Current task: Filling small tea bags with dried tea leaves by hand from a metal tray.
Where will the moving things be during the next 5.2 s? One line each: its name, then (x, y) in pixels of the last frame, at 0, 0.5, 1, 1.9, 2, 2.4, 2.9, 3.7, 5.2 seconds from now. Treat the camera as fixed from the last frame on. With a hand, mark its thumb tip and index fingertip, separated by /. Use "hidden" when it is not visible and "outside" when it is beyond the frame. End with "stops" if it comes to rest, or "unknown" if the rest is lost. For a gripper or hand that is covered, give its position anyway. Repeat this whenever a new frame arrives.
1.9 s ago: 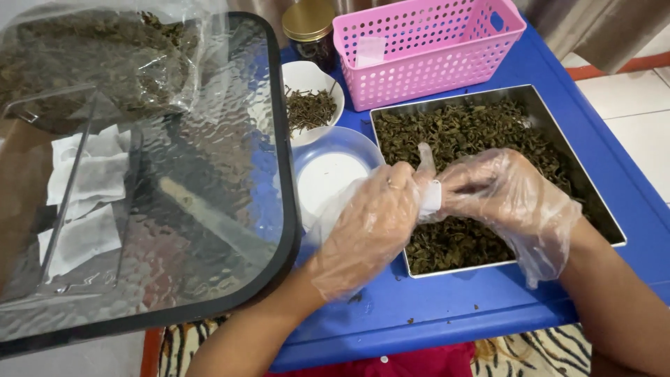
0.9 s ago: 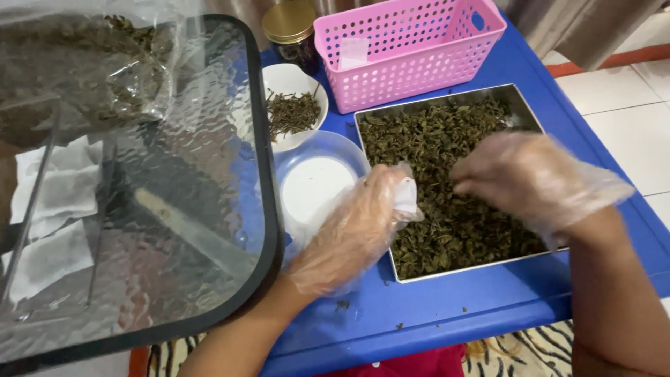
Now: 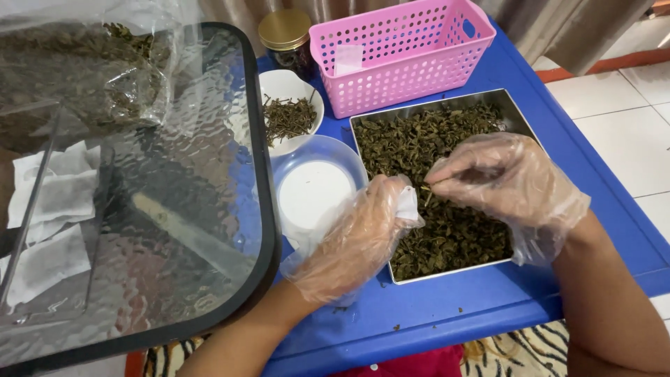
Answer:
small white tea bag: (407, 204) (399, 195) (393, 193) (411, 209) (406, 205) (396, 196) (396, 195) (393, 193) (409, 207)
left hand: (399, 213)/(409, 191) (392, 205)/(402, 181) (387, 205)/(397, 172) (411, 219)/(409, 198) (399, 216)/(408, 186) (392, 211)/(398, 178) (392, 210)/(399, 184) (395, 205)/(395, 178) (401, 216)/(410, 192)
right hand: (443, 191)/(432, 183) (444, 186)/(435, 174) (445, 188)/(431, 183) (350, 125)/(362, 141) (307, 104)/(301, 98) (373, 110)/(376, 109) (437, 199)/(417, 186) (438, 235)/(428, 220) (453, 194)/(447, 179)

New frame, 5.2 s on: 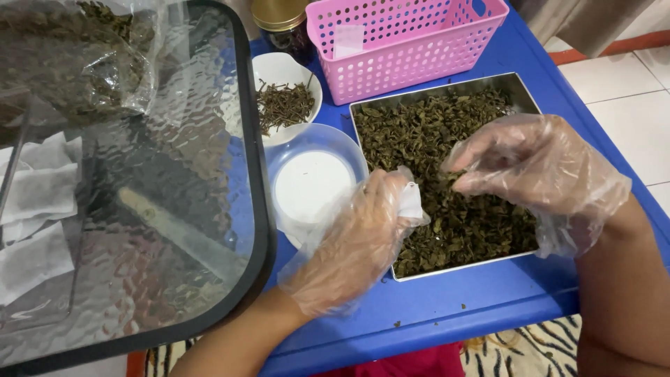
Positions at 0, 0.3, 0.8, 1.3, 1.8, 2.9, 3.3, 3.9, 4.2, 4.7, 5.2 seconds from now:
small white tea bag: (410, 201) (412, 199) (412, 201) (409, 200) (410, 196) (414, 209) (413, 212) (415, 216) (405, 207) (415, 215) (405, 203)
pinch of dried tea leaves: (451, 179) (427, 183) (426, 196) (424, 186) (414, 187) hidden hidden hidden hidden hidden hidden
left hand: (401, 210)/(411, 185) (401, 210)/(412, 185) (394, 211)/(413, 183) (412, 208)/(414, 178) (399, 206)/(406, 168) (402, 187)/(405, 201) (411, 195)/(419, 190) (407, 197)/(412, 186) (394, 188)/(398, 170) (405, 192)/(405, 183) (392, 185)/(392, 178)
right hand: (457, 187)/(451, 171) (432, 197)/(435, 180) (432, 203)/(418, 189) (434, 189)/(434, 180) (423, 202)/(428, 183) (420, 226)/(420, 173) (425, 193)/(417, 168) (416, 194)/(441, 154) (397, 220)/(419, 166) (445, 170)/(431, 138) (419, 193)/(431, 171)

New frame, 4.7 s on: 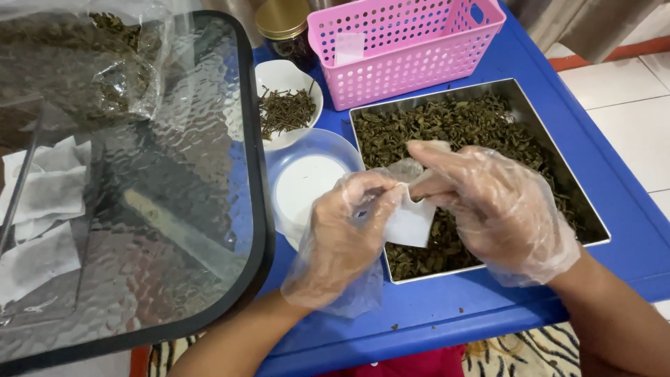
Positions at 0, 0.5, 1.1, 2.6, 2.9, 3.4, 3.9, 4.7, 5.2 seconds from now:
small white tea bag: (409, 219) (398, 207) (401, 211) (386, 187) (387, 188) (384, 186) (379, 183) (383, 186) (384, 187)
left hand: (400, 196)/(400, 188) (386, 190)/(387, 183) (388, 195)/(390, 187) (391, 206)/(377, 168) (388, 208)/(381, 168) (384, 208)/(378, 168) (388, 201)/(375, 164) (385, 206)/(379, 172) (386, 205)/(379, 174)
right hand: (439, 176)/(422, 145) (413, 198)/(424, 176) (402, 223)/(412, 139) (432, 209)/(416, 211) (431, 206)/(417, 203) (433, 191)/(413, 191) (457, 182)/(438, 174) (445, 230)/(424, 197) (467, 210)/(448, 172)

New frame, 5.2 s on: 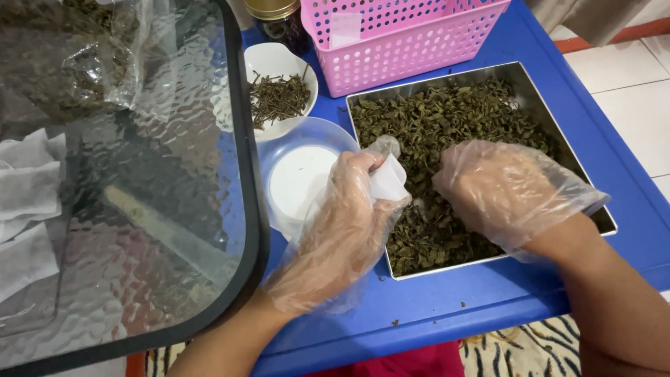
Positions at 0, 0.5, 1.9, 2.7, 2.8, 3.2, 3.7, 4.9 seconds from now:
right hand: (473, 201)/(453, 161) (443, 206)/(423, 190) (441, 184)/(424, 170) (442, 170)/(438, 163) (439, 166)/(435, 153) (449, 151)/(447, 147) (495, 207)/(478, 198) (454, 182)/(450, 177)

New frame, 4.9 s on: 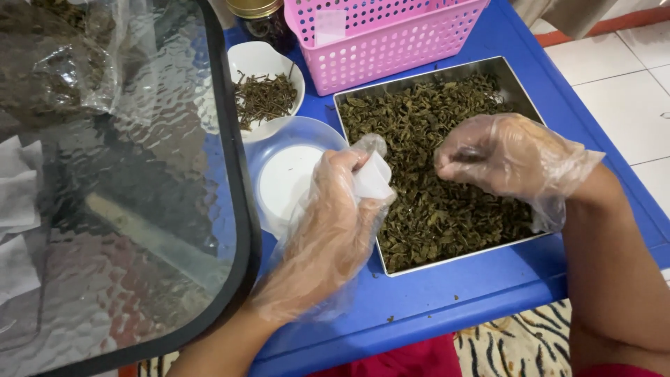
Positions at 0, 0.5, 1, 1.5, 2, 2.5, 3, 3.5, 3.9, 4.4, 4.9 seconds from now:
small white tea bag: (373, 178) (392, 197) (370, 183) (375, 181) stops
left hand: (378, 198)/(369, 162) (391, 214)/(381, 179) (371, 199)/(367, 164) (375, 200)/(371, 160) (380, 205)/(374, 166) stops
right hand: (442, 178)/(438, 174) (288, 77)/(277, 73) (392, 125)/(398, 140) (427, 170)/(420, 177) (440, 187)/(425, 185) (429, 217)/(404, 211) (441, 225)/(415, 208) (450, 240)/(419, 217) (442, 209)/(436, 218) (422, 235)/(414, 233) (444, 241)/(416, 218)

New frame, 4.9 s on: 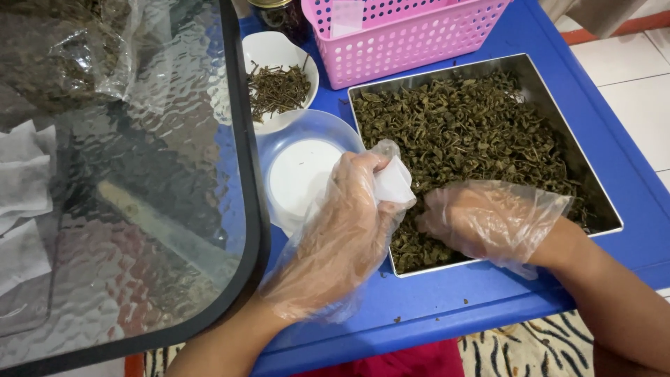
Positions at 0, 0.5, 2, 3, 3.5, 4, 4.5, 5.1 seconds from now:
small white tea bag: (394, 182) (396, 184) (414, 207) (390, 177) (404, 183) (408, 184) (409, 184) (402, 180)
left hand: (394, 204)/(385, 160) (395, 206)/(389, 163) (415, 223)/(405, 188) (393, 196)/(384, 158) (405, 204)/(395, 161) (392, 198)/(392, 156) (411, 198)/(399, 154) (405, 200)/(394, 159)
right hand: (457, 242)/(428, 217) (452, 242)/(428, 218) (370, 124)/(374, 126) (453, 197)/(436, 169) (453, 172)/(445, 161) (477, 179)/(465, 160) (447, 186)/(441, 186) (462, 176)/(447, 170)

